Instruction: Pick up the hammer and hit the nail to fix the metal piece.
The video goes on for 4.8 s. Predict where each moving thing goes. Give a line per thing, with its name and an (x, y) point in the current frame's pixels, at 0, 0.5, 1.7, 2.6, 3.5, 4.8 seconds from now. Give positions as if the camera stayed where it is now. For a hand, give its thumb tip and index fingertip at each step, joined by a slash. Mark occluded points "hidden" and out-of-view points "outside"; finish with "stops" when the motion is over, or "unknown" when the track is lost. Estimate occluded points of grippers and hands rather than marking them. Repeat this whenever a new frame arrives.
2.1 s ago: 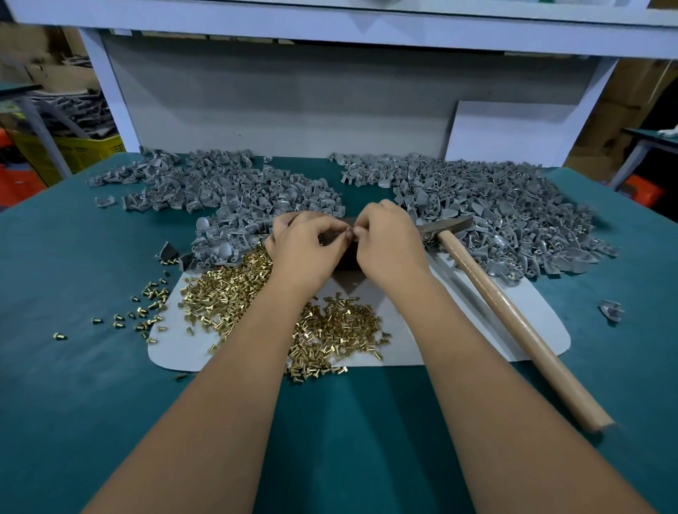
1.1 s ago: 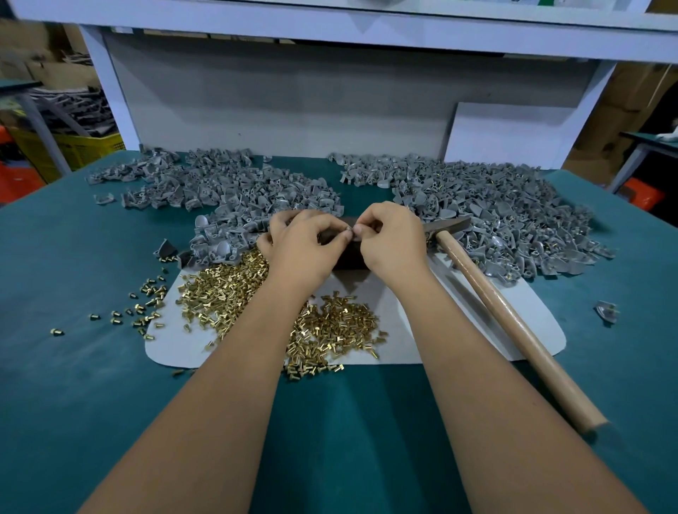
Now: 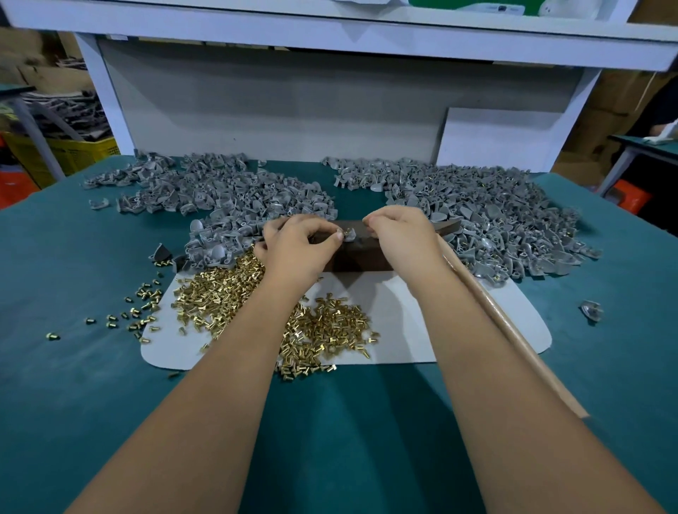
wooden-handled hammer: (495, 311) (455, 266) (419, 226) (400, 233) (407, 223) (397, 235)
left hand: (342, 229)/(342, 232) (339, 228)/(341, 232) (335, 227)/(333, 229) (335, 227)/(332, 227) stops
right hand: (376, 220)/(359, 226) (463, 277)/(467, 285) (422, 241)/(410, 193) (407, 245)/(394, 200) (413, 245)/(402, 201) (402, 247)/(392, 204)

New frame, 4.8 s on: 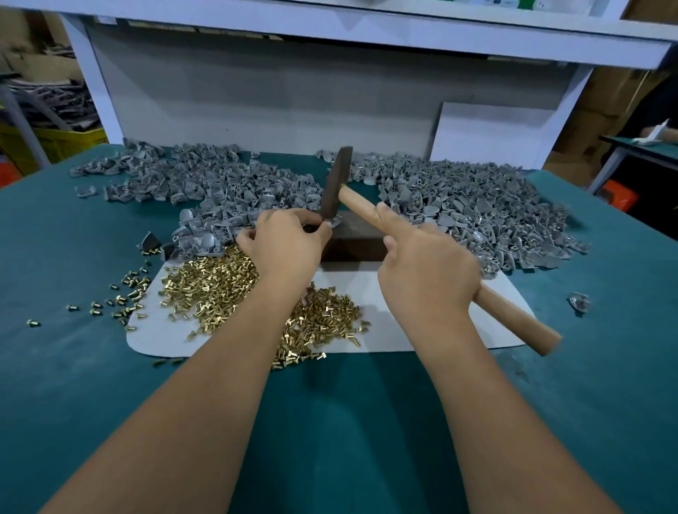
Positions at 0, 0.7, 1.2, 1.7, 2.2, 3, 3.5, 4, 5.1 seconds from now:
wooden-handled hammer: (388, 223) (429, 238) (416, 242) (468, 289) (468, 289) (468, 289) (413, 238) (406, 213) (405, 200)
left hand: (325, 212)/(320, 214) (323, 218)/(327, 217) (328, 219)/(332, 220) (328, 220)/(332, 220) (328, 221)/(330, 221) (329, 218)/(331, 220) (326, 217)/(325, 221) (332, 218)/(330, 223) (328, 217)/(326, 218)
right hand: (393, 236)/(384, 192) (431, 241)/(425, 230) (424, 241)/(420, 252) (356, 214)/(350, 210) (342, 215)/(333, 221) (344, 215)/(333, 220) (410, 236)/(425, 256) (407, 217)/(401, 177) (414, 226)/(403, 175)

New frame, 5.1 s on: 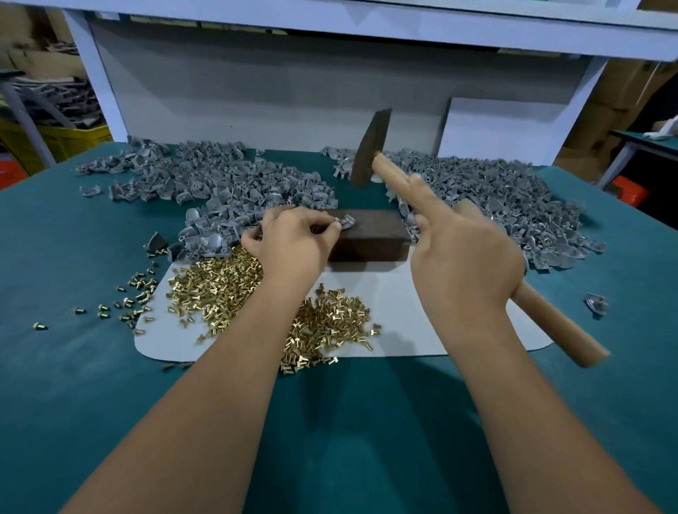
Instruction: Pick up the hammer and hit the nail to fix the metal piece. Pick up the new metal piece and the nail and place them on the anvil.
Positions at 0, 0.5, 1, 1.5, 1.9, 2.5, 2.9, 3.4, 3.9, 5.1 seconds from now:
wooden-handled hammer: (418, 201) (441, 232) (469, 282) (480, 286) stops
small gray metal piece: (346, 223) (346, 223) (360, 212) (388, 217) (380, 222) hidden hidden hidden hidden hidden
small brass nail: (346, 220) (346, 220) (361, 209) (373, 214) (383, 217) hidden hidden hidden hidden hidden
left hand: (337, 217)/(335, 219) (334, 215)/(337, 218) (350, 210)/(353, 207) (382, 228)/(385, 214) (366, 222)/(371, 209) (355, 220)/(359, 210) (265, 187)/(278, 177) (261, 243)/(282, 226) (255, 222)/(278, 208) (343, 228)/(344, 216)
right hand: (427, 228)/(417, 176) (437, 231)/(433, 213) (427, 224)/(426, 205) (389, 224)/(386, 208) (387, 228)/(382, 221) (454, 165)/(484, 152) (312, 254)/(300, 252) (282, 296)/(285, 288) (294, 295)/(289, 299) (369, 227)/(361, 219)

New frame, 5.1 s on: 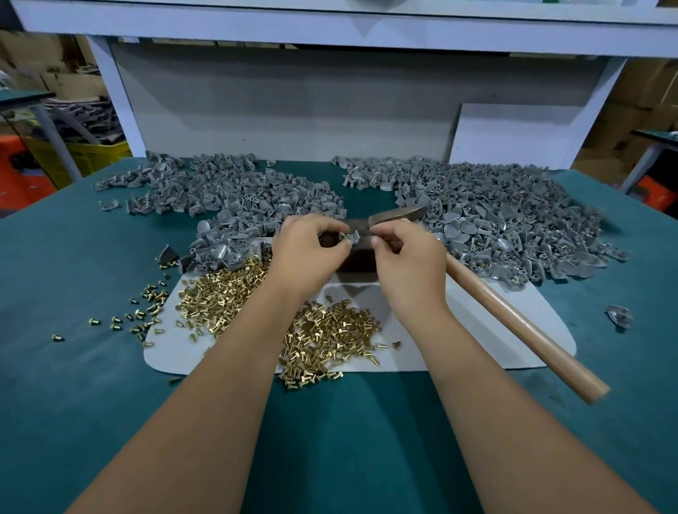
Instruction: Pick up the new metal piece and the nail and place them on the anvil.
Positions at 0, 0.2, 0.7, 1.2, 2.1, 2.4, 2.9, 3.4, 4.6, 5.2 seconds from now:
left hand: (350, 238)/(351, 226) (348, 239)/(352, 234) (347, 240)/(352, 229) (341, 226)/(344, 206) (336, 224)/(340, 223) (345, 234)/(353, 228) stops
right hand: (376, 236)/(367, 229) (363, 229)/(355, 227) (371, 217)/(361, 219) (392, 213)/(381, 212) (360, 222)/(353, 221) (356, 226)/(346, 228) (357, 227)/(349, 232) (355, 229)/(350, 235) (353, 225)/(350, 232) (359, 227)/(355, 235)

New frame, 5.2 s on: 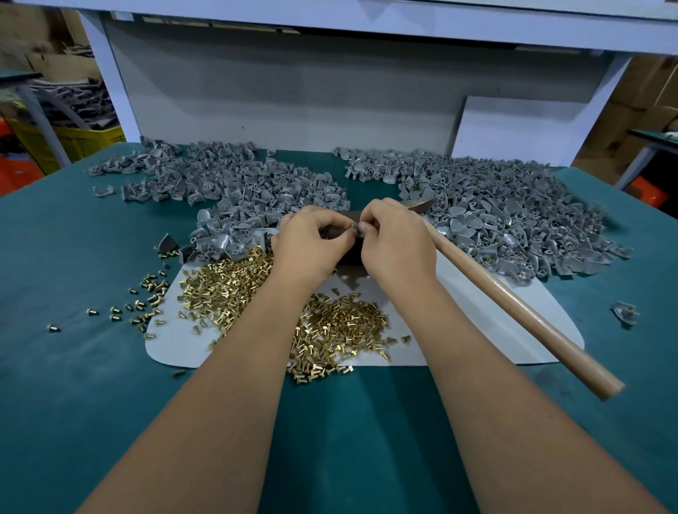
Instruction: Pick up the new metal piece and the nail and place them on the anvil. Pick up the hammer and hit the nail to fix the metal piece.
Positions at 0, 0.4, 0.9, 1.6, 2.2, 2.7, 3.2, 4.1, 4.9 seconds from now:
wooden-handled hammer: (505, 297) (505, 297) (505, 297) (505, 297) (505, 297) (505, 297) (505, 297) (505, 297) (475, 218)
right hand: (366, 218)/(363, 227) (388, 211)/(372, 212) (363, 217)/(358, 224) (362, 219)/(356, 226) (367, 213)/(358, 220) (363, 216)/(360, 221) (363, 218)/(358, 224) (407, 185)/(389, 189) (461, 210)/(455, 193)

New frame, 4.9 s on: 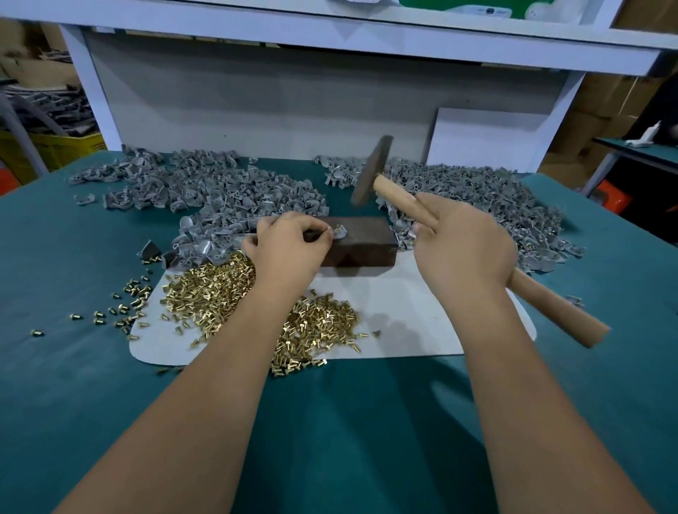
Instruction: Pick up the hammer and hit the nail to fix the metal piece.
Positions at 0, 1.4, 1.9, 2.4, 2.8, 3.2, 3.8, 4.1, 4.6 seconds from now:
wooden-handled hammer: (434, 221) (413, 220) (408, 224) (408, 226) (410, 239) (411, 224) (409, 233) (403, 237) (415, 238)
right hand: (424, 215)/(419, 199) (413, 235)/(396, 185) (408, 241)/(391, 191) (410, 241)/(392, 189) (408, 243)/(388, 194) (413, 240)/(397, 185) (405, 236)/(385, 186) (402, 239)/(381, 189) (414, 240)/(411, 209)

